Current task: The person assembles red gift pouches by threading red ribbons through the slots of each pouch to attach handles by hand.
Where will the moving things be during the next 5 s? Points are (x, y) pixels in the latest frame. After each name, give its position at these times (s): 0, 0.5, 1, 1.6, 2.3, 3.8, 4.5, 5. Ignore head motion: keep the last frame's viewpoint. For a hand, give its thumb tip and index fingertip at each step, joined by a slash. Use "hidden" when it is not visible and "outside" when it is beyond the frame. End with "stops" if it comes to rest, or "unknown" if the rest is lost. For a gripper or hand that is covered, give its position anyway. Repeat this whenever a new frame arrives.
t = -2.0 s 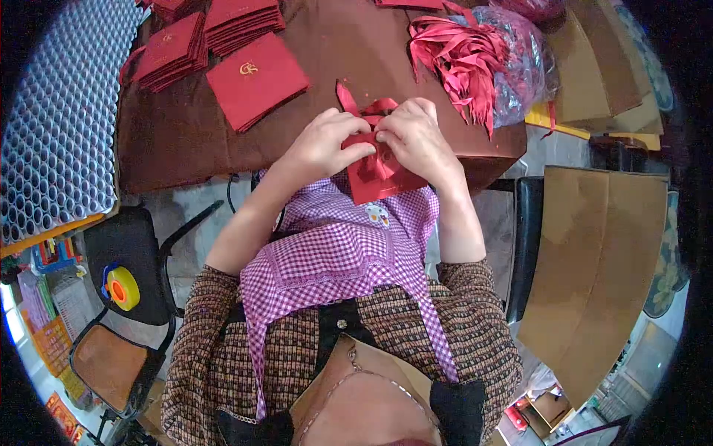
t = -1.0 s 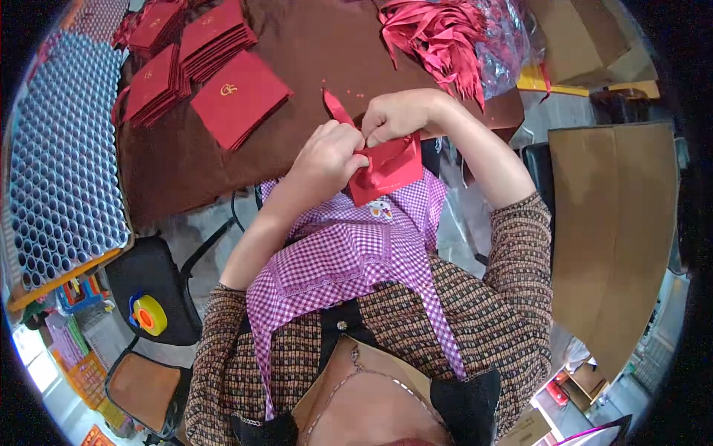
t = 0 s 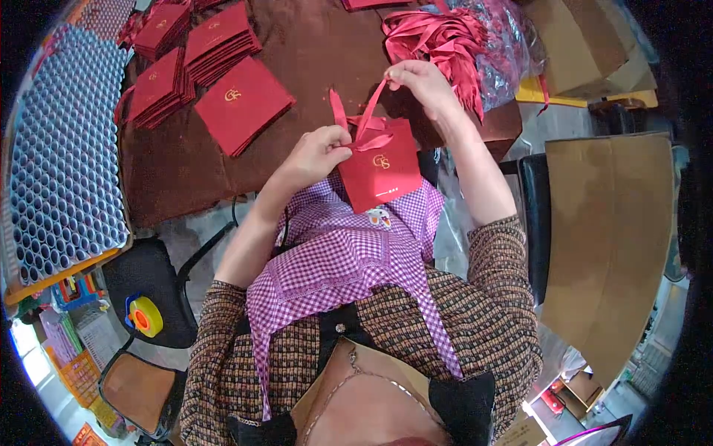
red gift pouch with gold logo: (380, 165) (367, 161) (372, 152) (371, 152) (403, 170) outside stops
red gift pouch with gold logo: (244, 104) (244, 104) (244, 104) (244, 104) (244, 104) (244, 104) (255, 108) (262, 101)
red satin ribbon: (371, 130) (357, 124) (353, 116) (339, 119) (364, 142) outside outside outside
left hand: (348, 155)/(345, 145) (336, 130)/(333, 118) (332, 128)/(333, 119) (324, 72)/(346, 75) (350, 126)/(354, 125) (341, 138)/(343, 128) (237, 98)/(221, 90) (233, 88)/(222, 89)
right hand: (390, 73)/(384, 74) (392, 206)/(373, 151) (399, 179)/(374, 156) (409, 177)/(382, 164) (444, 193)/(416, 179) (390, 9)/outside (435, 85)/(438, 80) (410, 79)/(399, 69)

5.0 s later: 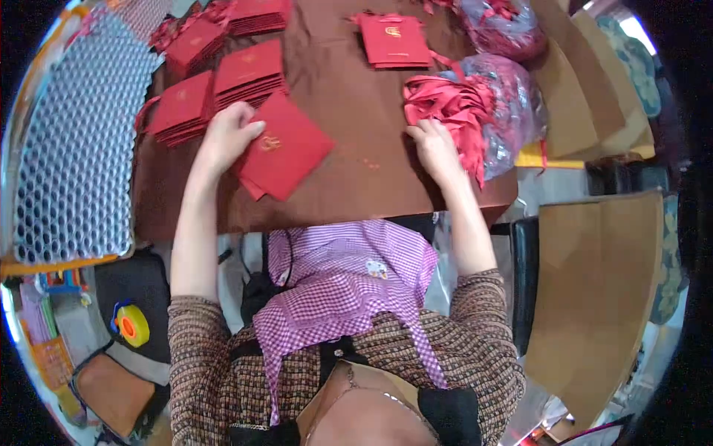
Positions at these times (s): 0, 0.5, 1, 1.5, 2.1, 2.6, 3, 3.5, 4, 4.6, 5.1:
red gift pouch with gold logo: (283, 146) (370, 181) (373, 201) (372, 200) (369, 206) (368, 208) (366, 215) (364, 220) (371, 214) stops
red satin ribbon: hidden (405, 132) (409, 143) (408, 143) (404, 142) (399, 143) (404, 135) (403, 135) (362, 171) (393, 185) (391, 188)
left hand: (258, 127)/(247, 126) (350, 165)/(351, 151) (358, 178)/(361, 163) (359, 179)/(360, 162) (358, 181)/(361, 166) (356, 180)/(361, 167) (356, 189)/(366, 177) (355, 179)/(356, 181) (320, 154)/(328, 155) (349, 197)/(349, 187) (343, 191)/(342, 186)
right hand: (421, 141)/(411, 131) (429, 153)/(426, 142) (385, 170)/(388, 167) (379, 171)/(384, 171) (373, 177)/(378, 177) (366, 173)/(373, 173) (384, 176)/(378, 169) (381, 182)/(378, 179) (394, 180)/(393, 175) (408, 141)/(410, 133) (420, 132)/(420, 131)

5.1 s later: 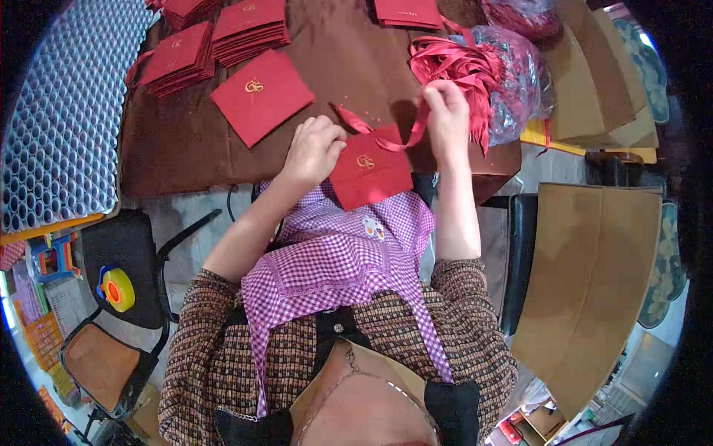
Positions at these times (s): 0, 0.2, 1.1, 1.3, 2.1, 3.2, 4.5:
red gift pouch with gold logo: (369, 167) (369, 167) (364, 170) (377, 142) (387, 137) stops
red satin ribbon: (392, 145) (390, 141) (349, 127) (386, 114) (387, 109) (389, 110) (403, 114)
left hand: (341, 145)/(341, 139) (343, 140)/(342, 138) (328, 156)/(336, 138) (338, 144)/(342, 124) (345, 141)/(347, 121) (350, 140)/(357, 125) (352, 135)/(357, 117)
right hand: (426, 90)/(427, 89) (404, 115)/(403, 113) (366, 141)/(366, 135) (365, 142)/(363, 136) (363, 135)/(364, 128) (366, 138)/(366, 133) (371, 147)/(379, 137)

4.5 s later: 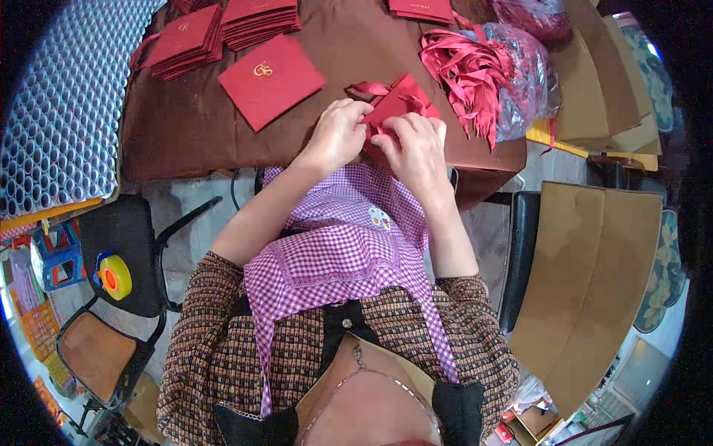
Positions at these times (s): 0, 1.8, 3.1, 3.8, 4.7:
red gift pouch with gold logo: (399, 123) (399, 158) (378, 156) (381, 136) (360, 123)
red satin ribbon: (413, 105) (391, 136) (385, 149) (384, 108) (356, 90)
left hand: (362, 124)/(367, 107) (340, 89)/(344, 90) (367, 144)/(369, 136) (350, 117)/(363, 110) (336, 103)/(340, 85)
right hand: (381, 136)/(389, 126) (412, 139)/(407, 139) (377, 116)/(381, 114) (454, 66)/(448, 60) (376, 189)/(380, 123)

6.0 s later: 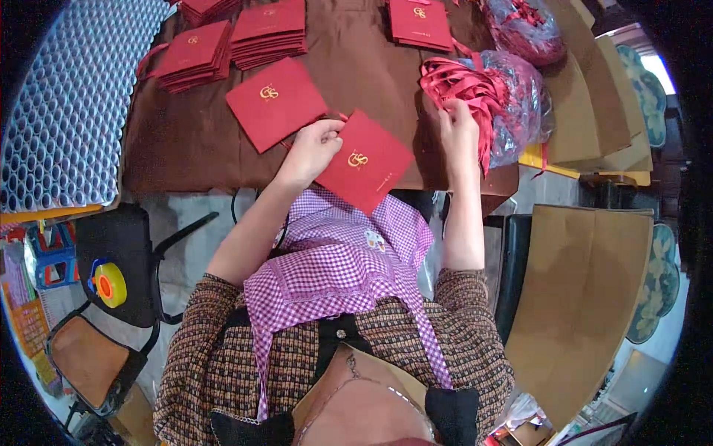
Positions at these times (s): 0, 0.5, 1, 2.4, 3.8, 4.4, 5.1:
red gift pouch with gold logo: (364, 162) (365, 170) (363, 172) (363, 174) (361, 176) (360, 186) (361, 194)
red satin ribbon: (332, 115) (324, 121) (319, 124) (323, 124) (326, 123) (337, 131) (344, 136)
red satin ribbon: (440, 98) (400, 101) (394, 101) (429, 127) (424, 126) (419, 117) (381, 176)
left hand: (342, 141)/(343, 127) (346, 147)/(349, 132) (351, 146)/(354, 135) (350, 149)/(351, 136) (350, 147)/(354, 132) (351, 162)/(362, 148) (356, 161)/(354, 166)
right hand: (443, 112)/(447, 109) (387, 151)/(381, 138) (389, 148)/(383, 139) (372, 142)/(377, 140) (365, 143)/(372, 146) (379, 144)/(373, 138) (377, 156)/(373, 152)

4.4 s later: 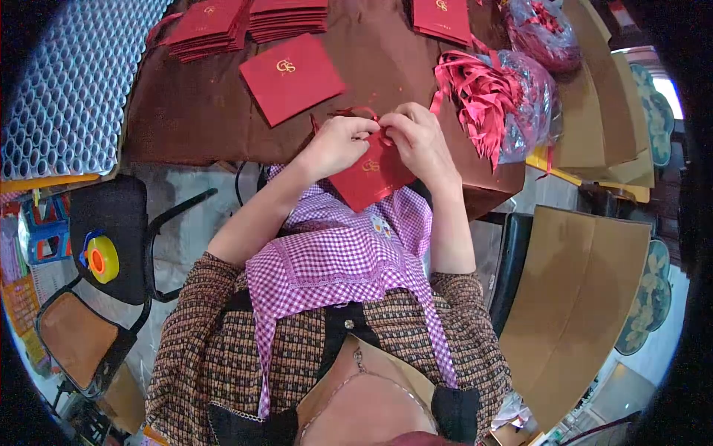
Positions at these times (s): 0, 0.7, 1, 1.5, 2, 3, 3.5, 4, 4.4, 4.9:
red gift pouch with gold logo: (371, 168) (371, 176) (369, 175) (370, 179) (379, 176) (377, 171) (384, 147) (397, 138) (398, 136) (399, 132)
red satin ribbon: (351, 111) (357, 118) (356, 117) (363, 122) (370, 121) (354, 116) (354, 92) (359, 90) stops
red satin ribbon: (436, 105) (392, 161) (392, 160) (385, 157) (390, 141) (394, 151) (411, 125) (395, 119) (399, 118) (400, 115)
left hand: (363, 144)/(374, 130) (368, 143)/(365, 149) (364, 138)/(358, 144) (362, 141)/(360, 146) (324, 109)/(324, 90) (341, 164)/(339, 153) (344, 135)/(344, 126) (358, 131)/(361, 121) (363, 129)/(366, 121) (364, 134)/(364, 120)
right hand: (394, 128)/(389, 121) (391, 140)/(387, 136) (390, 142)/(385, 137) (389, 149)/(386, 144) (406, 145)/(403, 141) (416, 123)/(415, 111) (454, 104)/(451, 99) (382, 143)/(381, 134) (385, 143)/(387, 140) (379, 135)/(385, 135)

